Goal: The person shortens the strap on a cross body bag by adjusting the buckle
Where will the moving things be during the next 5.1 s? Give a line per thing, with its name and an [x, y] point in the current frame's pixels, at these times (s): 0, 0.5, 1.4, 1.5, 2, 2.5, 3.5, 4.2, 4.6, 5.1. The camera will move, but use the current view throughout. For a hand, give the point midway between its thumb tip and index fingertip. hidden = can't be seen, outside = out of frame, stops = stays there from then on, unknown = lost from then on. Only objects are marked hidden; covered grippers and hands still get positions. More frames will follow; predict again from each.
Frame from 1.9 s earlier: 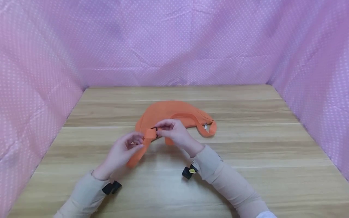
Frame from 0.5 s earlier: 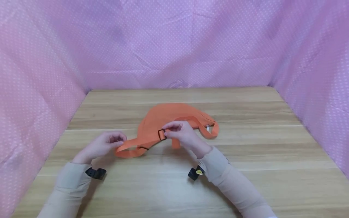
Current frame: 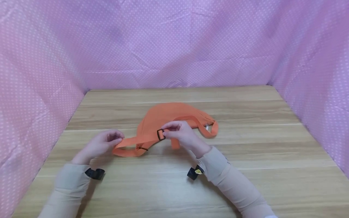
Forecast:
left hand: [120, 140] [134, 132] [153, 138] [153, 138] [151, 137] [152, 138] [152, 141] [155, 144] [153, 143] [151, 143]
right hand: [160, 132] [156, 133] [153, 134] [153, 134] [159, 132] [161, 135] [158, 138] [157, 136] [158, 136] [164, 140]

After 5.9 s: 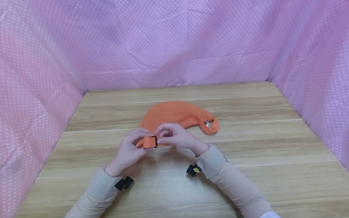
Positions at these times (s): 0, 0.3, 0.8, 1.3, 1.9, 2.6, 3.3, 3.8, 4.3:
left hand: [152, 144] [150, 145] [148, 144] [151, 145] [153, 144] [147, 141] [146, 144] [141, 147] [134, 151]
right hand: [154, 140] [153, 138] [161, 140] [156, 139] [153, 140] [158, 131] [159, 129] [160, 129] [167, 123]

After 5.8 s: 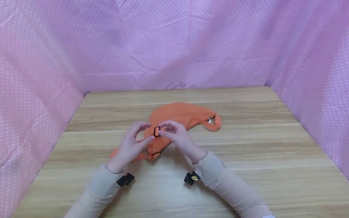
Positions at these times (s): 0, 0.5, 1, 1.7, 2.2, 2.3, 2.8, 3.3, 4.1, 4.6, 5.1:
left hand: [151, 132] [154, 134] [154, 136] [155, 139] [156, 142] [156, 142] [155, 142] [155, 144] [157, 147] [154, 145] [155, 144]
right hand: [157, 129] [154, 131] [163, 130] [168, 137] [166, 139] [165, 139] [163, 140] [161, 142] [159, 138] [167, 139] [166, 138]

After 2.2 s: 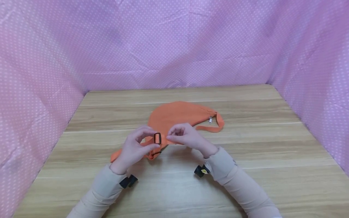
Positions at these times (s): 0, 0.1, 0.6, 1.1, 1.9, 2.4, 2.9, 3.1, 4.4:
right hand: [166, 139] [165, 139] [163, 140] [161, 141] [159, 138] [167, 138] [166, 138] [163, 138] [169, 139]

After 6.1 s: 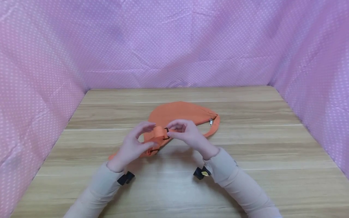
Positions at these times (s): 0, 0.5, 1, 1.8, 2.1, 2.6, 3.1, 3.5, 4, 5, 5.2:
left hand: [155, 136] [150, 137] [149, 140] [135, 145] [132, 144] [122, 139] [125, 131] [142, 131] [157, 134] stops
right hand: [165, 131] [168, 130] [167, 130] [174, 125] [178, 124] [177, 126] [168, 127] [162, 129] [160, 128] [171, 135] [170, 135]

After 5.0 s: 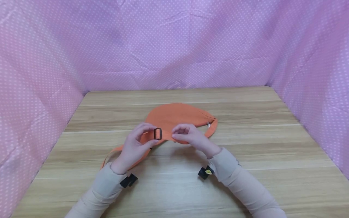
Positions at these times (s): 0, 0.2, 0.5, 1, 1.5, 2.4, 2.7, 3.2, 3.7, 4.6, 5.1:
left hand: [156, 136] [157, 137] [157, 137] [161, 141] [162, 143] [162, 144] [163, 145] [160, 145] [161, 144] [163, 143] [163, 142]

